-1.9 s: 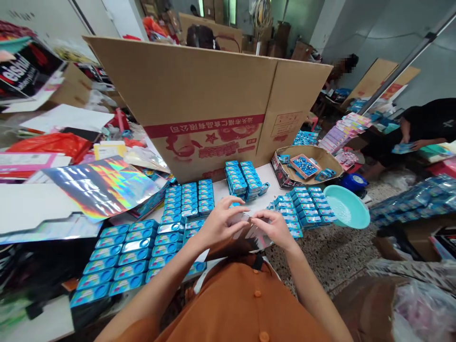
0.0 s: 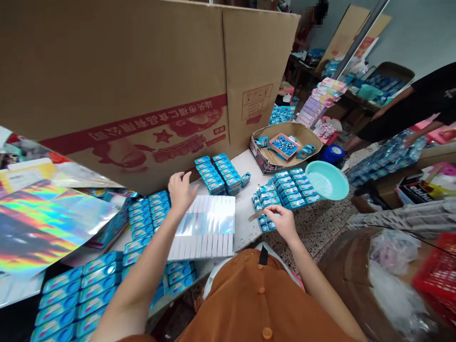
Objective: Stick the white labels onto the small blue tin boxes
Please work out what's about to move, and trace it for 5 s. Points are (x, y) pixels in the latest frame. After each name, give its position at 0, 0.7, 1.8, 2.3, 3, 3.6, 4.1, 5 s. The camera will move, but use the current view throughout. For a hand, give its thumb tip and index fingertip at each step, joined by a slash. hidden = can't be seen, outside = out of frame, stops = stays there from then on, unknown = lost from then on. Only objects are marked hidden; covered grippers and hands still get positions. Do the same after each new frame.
white and holographic label sheet: (204, 228) (195, 225) stops
stack of blue tin boxes: (268, 205) (268, 205) (268, 205) (268, 205) (268, 205) (268, 205) (273, 206) (281, 204)
small holographic label strip: (258, 214) (266, 186) (264, 186) (265, 187) (264, 188) hidden hidden hidden
left hand: (199, 184)/(196, 175) (261, 183)/(257, 187) (260, 185)/(257, 188) (260, 187)/(258, 188) (261, 193)/(260, 196) (263, 214)/(263, 217) (266, 181)/(264, 185) (278, 183)/(270, 185)
right hand: (266, 209)/(264, 210) (271, 182)/(270, 185) (269, 184)/(268, 187) (269, 186)/(268, 188) (268, 186)/(269, 187) (295, 217)/(292, 218) (279, 234)/(282, 216) (289, 231)/(282, 214)

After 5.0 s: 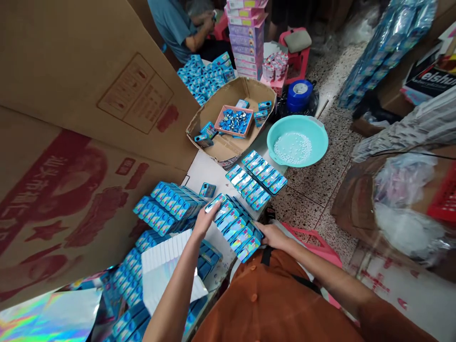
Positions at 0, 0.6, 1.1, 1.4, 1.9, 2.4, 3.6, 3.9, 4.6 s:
stack of blue tin boxes: (234, 227) (264, 169) stops
left hand: (220, 203)/(220, 202) (251, 145)/(248, 156) (220, 179)/(217, 175) (201, 240)/(198, 235) (204, 270)/(198, 262) (190, 275)/(177, 265) (191, 271)/(176, 261) (171, 260)/(158, 252) (174, 259)/(154, 257)
right hand: (262, 242)/(251, 223) (283, 191)/(278, 172) (288, 193)/(290, 183) (286, 211)/(288, 206) (265, 253)/(266, 242) (250, 257)/(251, 249) (245, 247)/(246, 244) (232, 241)/(232, 238) (211, 230)/(211, 224)

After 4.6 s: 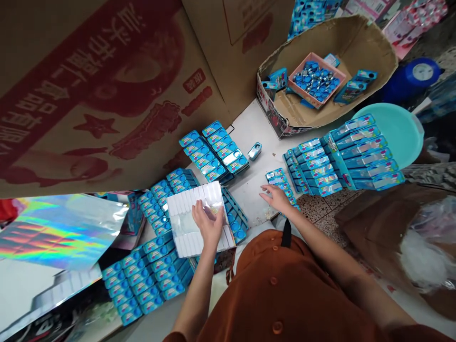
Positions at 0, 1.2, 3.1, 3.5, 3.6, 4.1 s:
white and holographic label sheet: (199, 219) (143, 264) (157, 265) stops
stack of blue tin boxes: hidden hidden (289, 207) (293, 205) (291, 206) (277, 252)
left hand: (223, 209)/(202, 200) (161, 304)/(164, 282) (288, 209)/(281, 198) (288, 200)/(282, 195) (289, 202)/(281, 196) (279, 247)/(283, 223)
right hand: (261, 195)/(260, 189) (255, 231)/(252, 226) (302, 213)/(295, 198) (306, 213)/(302, 197) (304, 218)/(302, 200) (323, 216)/(301, 212)

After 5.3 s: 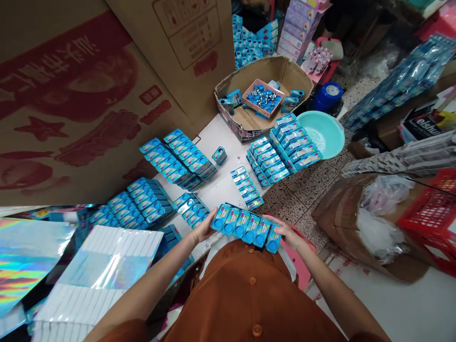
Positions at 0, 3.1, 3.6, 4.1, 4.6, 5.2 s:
white and holographic label sheet: (102, 276) outside outside (86, 286) (136, 322) (130, 294)
stack of blue tin boxes: (247, 228) (222, 239) stops
left hand: (218, 207)/(228, 211) outside outside outside (180, 333)/(140, 266) (180, 279)/(179, 275)
right hand: (274, 229)/(264, 216) (242, 227)/(240, 218) (161, 291)/(164, 262) (175, 271)/(177, 256) (185, 307)/(183, 288) (191, 307)/(183, 278)

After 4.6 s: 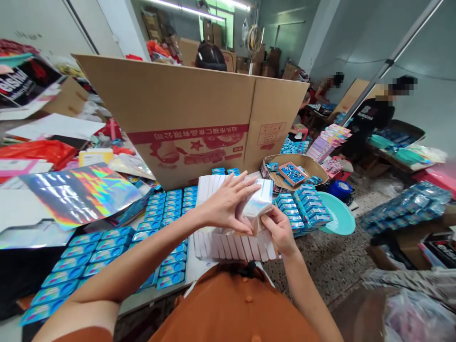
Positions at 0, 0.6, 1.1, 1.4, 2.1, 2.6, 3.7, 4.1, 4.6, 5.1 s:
white and holographic label sheet: (234, 219) (227, 212) (224, 212) (230, 225) (242, 223) (240, 226) (246, 244) (237, 239) (245, 246) (252, 246)
left hand: (251, 232)/(262, 187) (249, 218)/(244, 220) (246, 218)/(244, 212) (242, 224)/(240, 223) (216, 205)/(213, 198) (217, 206)/(227, 216) (222, 235)/(220, 240) (250, 236)/(245, 240) (225, 233)/(219, 240) (231, 217)/(235, 215)
right hand: (262, 216)/(258, 213) (258, 225)/(262, 208) (263, 220)/(262, 222) (253, 227)/(252, 222) (276, 226)/(276, 222) (275, 234)/(274, 229) (270, 249)/(268, 241) (257, 242)/(255, 244) (281, 244)/(278, 240) (283, 242)/(280, 239)

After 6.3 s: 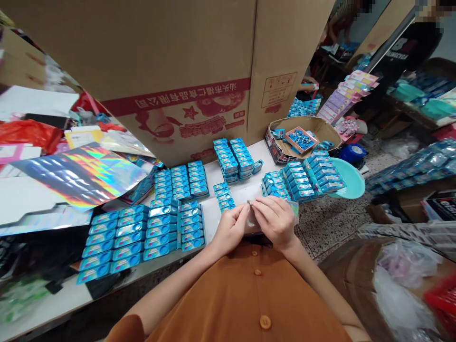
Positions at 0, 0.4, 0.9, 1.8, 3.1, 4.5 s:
white and holographic label sheet: (248, 219) (252, 217) (221, 204) (231, 199) (231, 199) (238, 206)
small holographic label strip: hidden (250, 197) (275, 185) (285, 197) stops
left hand: (251, 207)/(251, 220) (245, 199)/(245, 210) (213, 180)/(212, 183) (280, 206)/(276, 208) (278, 206)/(275, 207) (236, 189)/(234, 191)
right hand: (257, 210)/(251, 202) (258, 206)/(253, 205) (287, 192)/(285, 192) (293, 204)/(290, 207) (290, 204)/(289, 206) (266, 200)/(266, 194)

